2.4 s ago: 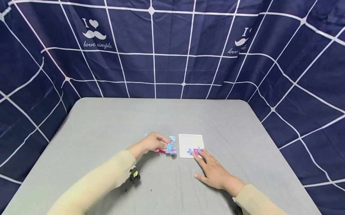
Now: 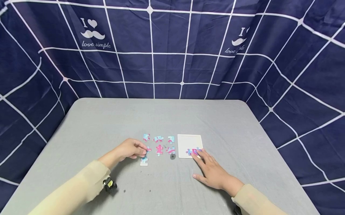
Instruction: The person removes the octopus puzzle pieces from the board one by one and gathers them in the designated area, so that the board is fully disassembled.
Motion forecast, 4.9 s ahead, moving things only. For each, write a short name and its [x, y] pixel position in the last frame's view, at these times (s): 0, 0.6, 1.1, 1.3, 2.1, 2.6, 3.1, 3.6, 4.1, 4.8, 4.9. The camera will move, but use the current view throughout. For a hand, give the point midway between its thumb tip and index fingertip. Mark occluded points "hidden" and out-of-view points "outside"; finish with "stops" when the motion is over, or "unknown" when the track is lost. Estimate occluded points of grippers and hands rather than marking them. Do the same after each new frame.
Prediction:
blue and magenta edge puzzle piece: [190, 152] [190, 152] [190, 152] [190, 152] [190, 152] [190, 152] [191, 152] [192, 152] [192, 151] [182, 152] [180, 152]
left hand: [152, 152] [166, 150] [180, 148] [184, 147] [191, 147] [192, 148] [194, 150] [195, 151] [194, 150] [185, 150] [183, 150]

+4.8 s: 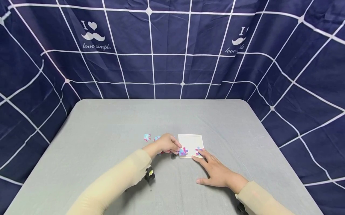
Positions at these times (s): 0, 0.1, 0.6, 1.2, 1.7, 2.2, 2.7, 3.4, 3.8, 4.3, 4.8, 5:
blue and magenta edge puzzle piece: [183, 152] [181, 152] [170, 154] [161, 161] stops
left hand: [186, 150] [184, 150] [172, 152] [163, 159] [163, 159] [164, 156] [166, 157] [178, 156] [186, 152] [194, 150] [199, 148] [200, 148]

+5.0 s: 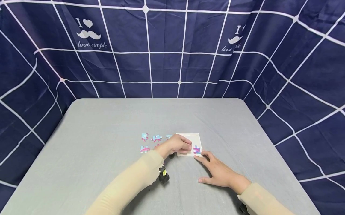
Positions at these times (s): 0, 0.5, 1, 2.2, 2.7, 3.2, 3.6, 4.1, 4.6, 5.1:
purple corner puzzle piece: [197, 150] [197, 150] [197, 150] [198, 150] [195, 148] [187, 148] [180, 148] [174, 156] [172, 159] [170, 163]
left hand: [197, 147] [199, 147] [199, 147] [202, 149] [199, 147] [191, 146] [183, 147] [177, 154] [175, 158] [171, 162]

